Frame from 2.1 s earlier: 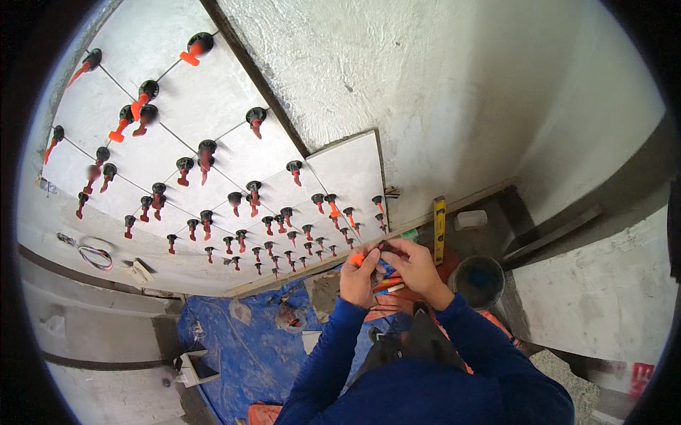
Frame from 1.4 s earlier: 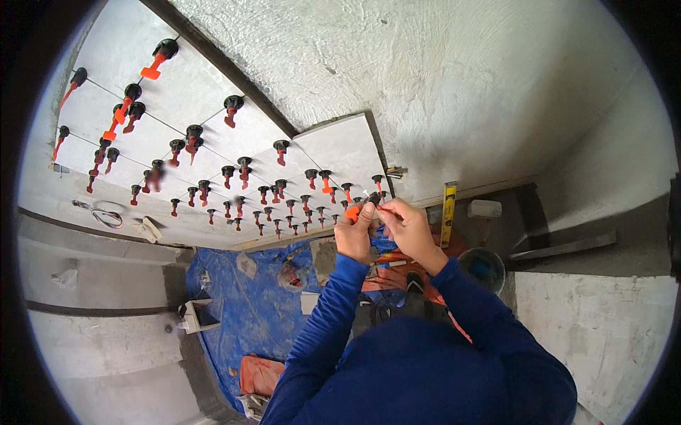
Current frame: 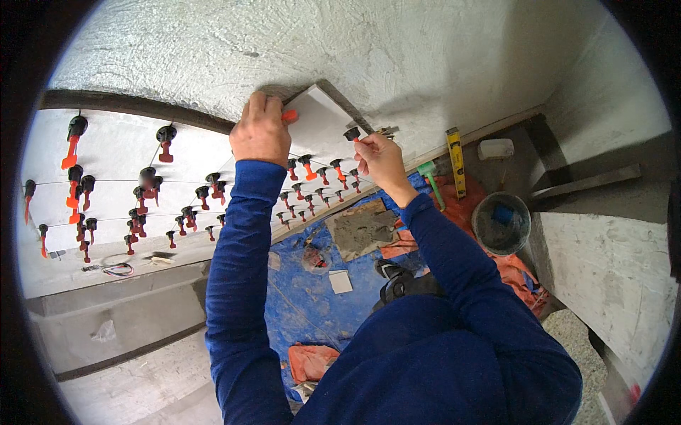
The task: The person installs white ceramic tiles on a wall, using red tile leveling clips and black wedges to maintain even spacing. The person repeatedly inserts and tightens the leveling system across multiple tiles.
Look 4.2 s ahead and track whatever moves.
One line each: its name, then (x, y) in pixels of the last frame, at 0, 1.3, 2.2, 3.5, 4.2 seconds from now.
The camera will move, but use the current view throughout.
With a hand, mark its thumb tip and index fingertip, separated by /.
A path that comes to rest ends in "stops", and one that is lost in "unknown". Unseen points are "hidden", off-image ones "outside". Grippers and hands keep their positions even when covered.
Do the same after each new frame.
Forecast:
orange tile leveling clip with black cap: (288, 116) (335, 151) (331, 145) (338, 128) (343, 127)
white ceramic tile: (317, 127) (300, 128) stops
left hand: (281, 115)/(277, 109) (337, 143)/(352, 146) (344, 131)/(346, 137) (355, 120)/(347, 130) (359, 119)/(354, 136)
right hand: (355, 144)/(357, 148) (347, 143)/(360, 141) (354, 141)/(364, 144) (362, 141)/(366, 140) (364, 141)/(369, 139)

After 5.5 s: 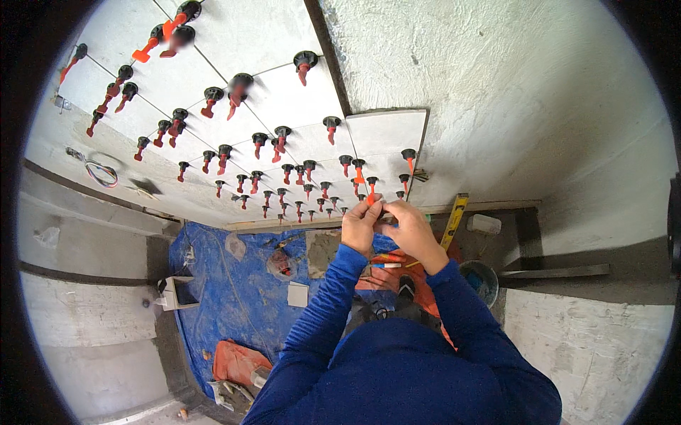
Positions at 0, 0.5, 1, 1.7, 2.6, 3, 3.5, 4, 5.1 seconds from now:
orange tile leveling clip with black cap: (371, 201) (378, 198) (372, 177) (366, 151) (367, 140) (364, 139) (356, 140) stops
left hand: (377, 204)/(380, 197) (382, 209)/(372, 191) (368, 182)/(373, 183) (367, 154)/(366, 159) (353, 139)/(369, 138) (348, 141)/(363, 138) (344, 140)/(362, 142) (345, 135)/(359, 136) (341, 144)/(357, 144)
right hand: (383, 222)/(383, 202) (391, 206)/(393, 200) (377, 191)/(373, 189) (423, 105)/(430, 121) (429, 108)/(431, 126) (430, 107)/(432, 126) (365, 158)/(380, 153) (350, 150)/(358, 152) (350, 144)/(343, 160)

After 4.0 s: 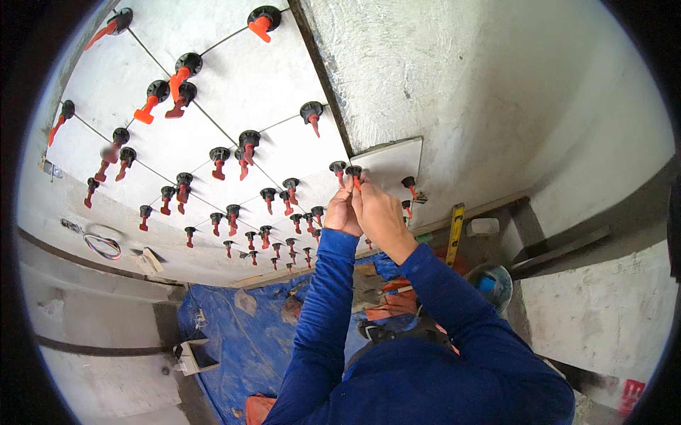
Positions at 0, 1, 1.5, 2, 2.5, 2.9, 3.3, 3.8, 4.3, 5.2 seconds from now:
left hand: (346, 176)/(359, 174) (343, 185)/(359, 182) (345, 175)/(357, 173) (337, 178)/(355, 174) (337, 172)/(356, 171) (338, 170)/(356, 172) (335, 173)/(357, 173) (322, 276)/(334, 274) (318, 300)/(325, 297) (347, 163)/(344, 160)
right hand: (355, 190)/(362, 190) (354, 184)/(351, 201) (353, 182)/(350, 199) (348, 181)/(347, 198) (344, 181)/(341, 190) (349, 183)/(347, 194) (363, 184)/(363, 195) (417, 183)/(417, 174) (417, 185)/(416, 174) (414, 180)/(409, 172)

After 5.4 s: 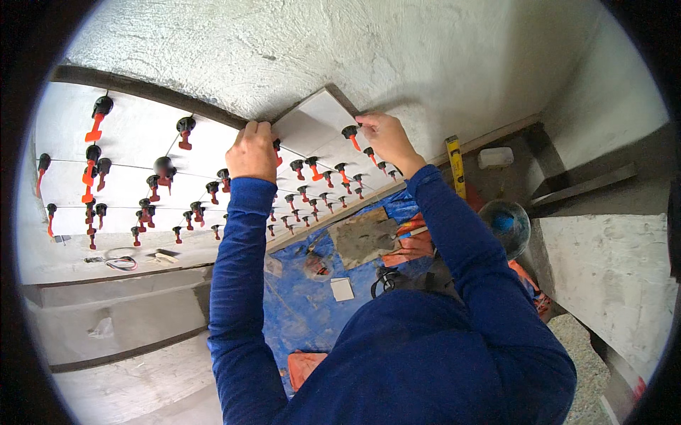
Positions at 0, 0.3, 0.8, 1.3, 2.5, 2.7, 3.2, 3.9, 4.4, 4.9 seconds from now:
left hand: (273, 133)/(266, 134) (272, 131)/(266, 131) (275, 130)/(268, 132) (274, 127)/(268, 131) (373, 284)/(366, 287) (395, 301)/(387, 297) (371, 267)/(371, 267) (274, 160)/(257, 156) (283, 145)/(261, 157) (295, 140)/(262, 146)
right hand: (365, 127)/(358, 121) (365, 133)/(358, 121) (371, 134)/(359, 121) (362, 124)/(362, 118) (371, 152)/(370, 150) (392, 166)/(392, 160) (343, 76)/(343, 60) (327, 77)/(327, 65) (323, 76)/(330, 64) (322, 80)/(324, 65)

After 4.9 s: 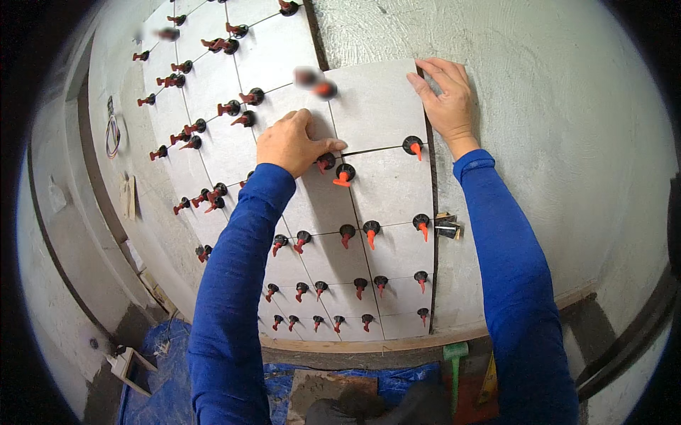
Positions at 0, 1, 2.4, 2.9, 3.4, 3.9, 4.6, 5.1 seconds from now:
white ceramic tile: (377, 107) (377, 107) (366, 118) (374, 112) (375, 111) (377, 112) (380, 107) (380, 106)
left hand: (344, 147)/(307, 133) (346, 147)/(310, 130) (346, 400)/(343, 408) (342, 401)/(339, 408) (343, 401)/(340, 408) (345, 401)/(342, 408) (344, 402)/(339, 409) (335, 400)/(335, 404)
right hand: (411, 78)/(418, 65) (412, 80)/(415, 59) (350, 87)/(342, 67) (338, 102)/(336, 69) (334, 107)/(334, 70) (337, 107)/(334, 69) (383, 70)/(389, 39) (405, 82)/(412, 59)

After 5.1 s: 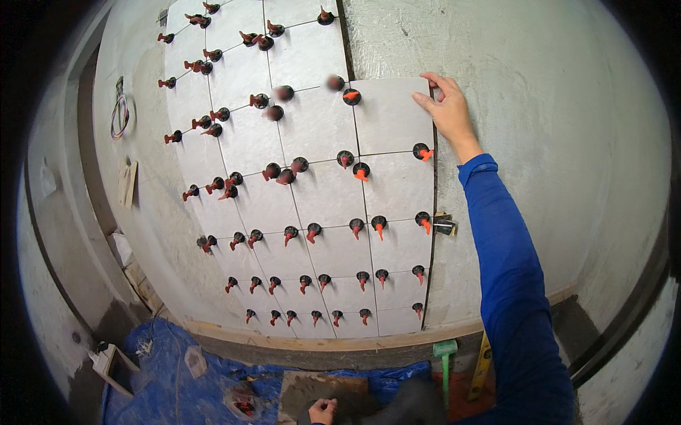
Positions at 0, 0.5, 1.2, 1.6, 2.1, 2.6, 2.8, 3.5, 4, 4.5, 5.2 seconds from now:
left hand: (330, 397)/(330, 402) (333, 74)/(342, 68) (339, 72)/(344, 77) (346, 71)/(349, 73) (340, 75)/(341, 79) (341, 77)/(344, 79) (339, 77)/(345, 80) (316, 135)/(324, 119) (313, 380)/(321, 387) (302, 392)/(315, 392) (306, 391)/(317, 394)
right hand: (415, 97)/(423, 77) (419, 95)/(423, 75) (422, 97)/(421, 76) (422, 96)/(421, 77) (421, 99)/(422, 76) (435, 116)/(438, 105) (431, 135)/(432, 130) stops

